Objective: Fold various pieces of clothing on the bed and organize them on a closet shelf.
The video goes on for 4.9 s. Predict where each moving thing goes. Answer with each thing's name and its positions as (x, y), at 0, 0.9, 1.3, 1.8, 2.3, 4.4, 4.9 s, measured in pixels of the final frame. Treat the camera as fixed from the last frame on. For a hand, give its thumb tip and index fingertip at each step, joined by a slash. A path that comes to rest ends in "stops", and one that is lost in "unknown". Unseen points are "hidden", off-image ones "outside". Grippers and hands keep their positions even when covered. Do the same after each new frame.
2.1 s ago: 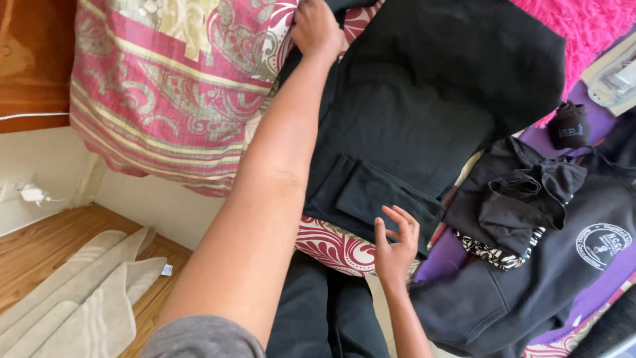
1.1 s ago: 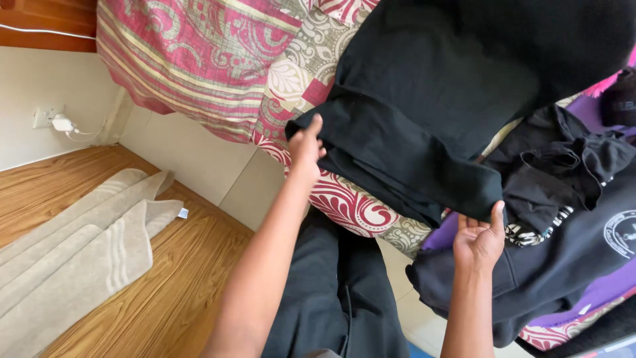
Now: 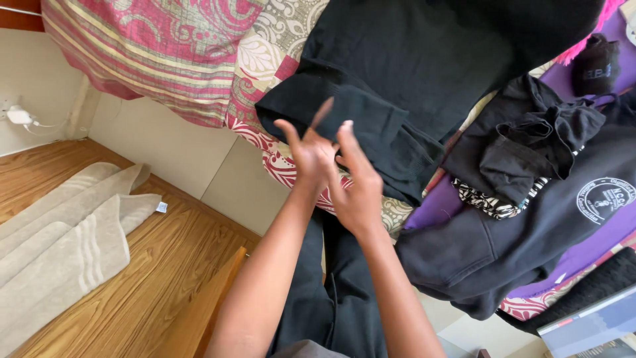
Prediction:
black long-sleeved top: (407, 75) (412, 73) (416, 73) (419, 79) (364, 76) (377, 56) (396, 60)
left hand: (295, 115)/(339, 100) (444, 201)/(440, 181) (425, 192)/(429, 178) (400, 204)/(404, 195) (327, 178)/(301, 168) (318, 173)/(321, 153) (352, 180)/(351, 157)
right hand: (336, 159)/(352, 132) (586, 31)/(592, 28) outside outside outside unknown

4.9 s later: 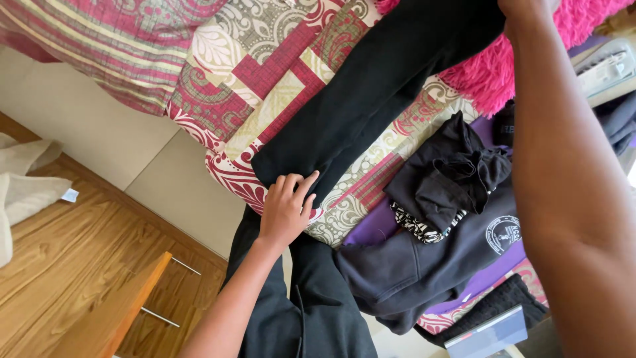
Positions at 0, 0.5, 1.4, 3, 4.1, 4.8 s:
black long-sleeved top: (373, 85) (371, 92) (367, 117) (380, 114) (337, 146) (348, 145)
left hand: (314, 195)/(316, 172) (322, 173)/(322, 161) (375, 33)/(366, 40) (368, 80)/(377, 62) (306, 140)/(301, 131) (324, 143)/(298, 112)

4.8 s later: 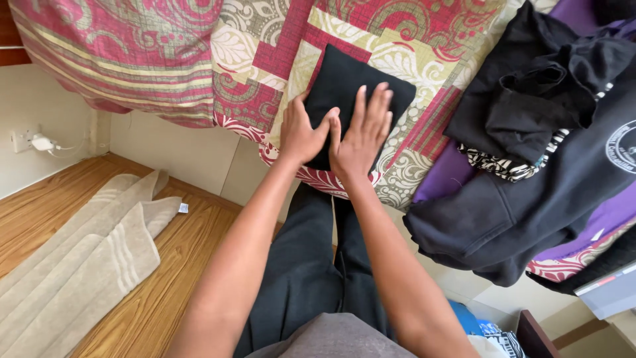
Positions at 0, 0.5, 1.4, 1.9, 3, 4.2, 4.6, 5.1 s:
black long-sleeved top: (355, 104) (408, 180) outside outside outside outside outside outside
left hand: (331, 111)/(298, 88) (376, 210)/(379, 176) outside outside outside outside outside outside
right hand: (342, 116)/(374, 91) (417, 178)/(401, 155) outside outside outside outside outside outside

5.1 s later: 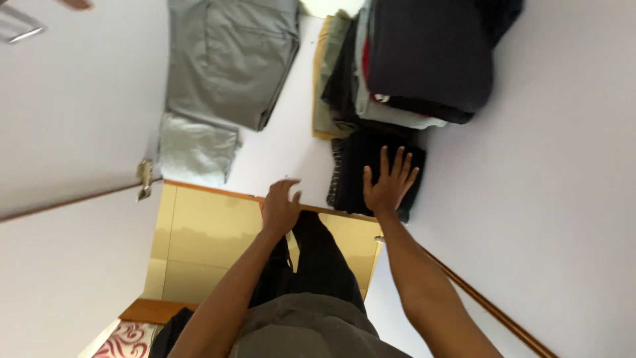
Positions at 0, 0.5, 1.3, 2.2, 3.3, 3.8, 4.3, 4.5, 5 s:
left hand: (298, 193)/(296, 182) (189, 347)/(189, 344) outside outside outside outside outside outside outside
right hand: (368, 166)/(386, 146) (266, 247)/(267, 233) outside outside outside outside outside outside outside

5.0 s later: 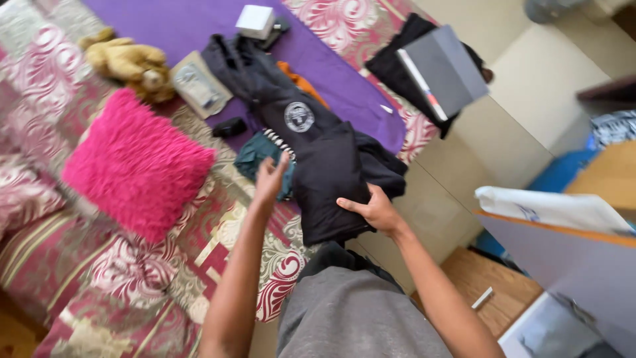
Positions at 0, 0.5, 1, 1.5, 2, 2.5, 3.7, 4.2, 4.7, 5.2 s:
small black garment: (330, 189) (441, 220) (529, 324) outside (560, 339) (560, 341) (554, 335) (565, 346) (557, 339) (557, 339)
left hand: (289, 156)/(282, 160) (446, 221)/(443, 225) (564, 350)/(542, 339) outside (597, 345)/(581, 322) outside/(576, 349) outside/(610, 346) outside/(610, 339) (467, 315)/(475, 294) (336, 235)/(321, 228)
right hand: (340, 205)/(338, 192) (467, 250)/(462, 231) outside outside outside outside (606, 354)/(630, 356) outside (532, 354)/(534, 348) (444, 293)/(441, 286)

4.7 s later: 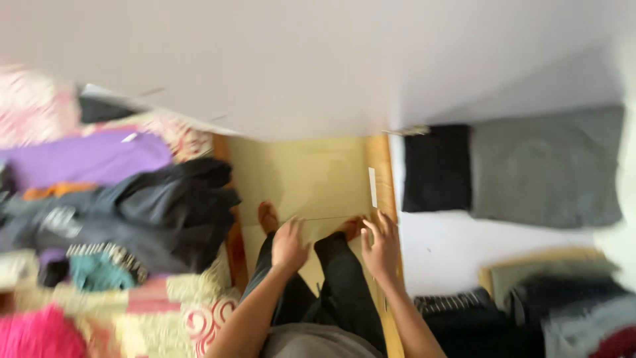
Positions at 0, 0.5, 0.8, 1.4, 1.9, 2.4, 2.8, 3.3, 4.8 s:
teal garment: (99, 271) (99, 271) (99, 271) (91, 275) (60, 305) (66, 292) (145, 277) (305, 276) (450, 169)
left hand: (308, 243)/(300, 220) (164, 286)/(154, 290) (133, 269)/(125, 277) (87, 267)/(81, 275) outside/(5, 336) outside (61, 254)/(76, 244) (286, 251)/(287, 239) (468, 135)/(466, 128)
right hand: (364, 230)/(367, 221) (237, 264)/(237, 257) (188, 283)/(191, 278) (98, 291)/(104, 284) (13, 303)/(36, 316) (1, 319)/(19, 299) (87, 304)/(98, 277) (297, 299)/(305, 263) (475, 187)/(460, 194)

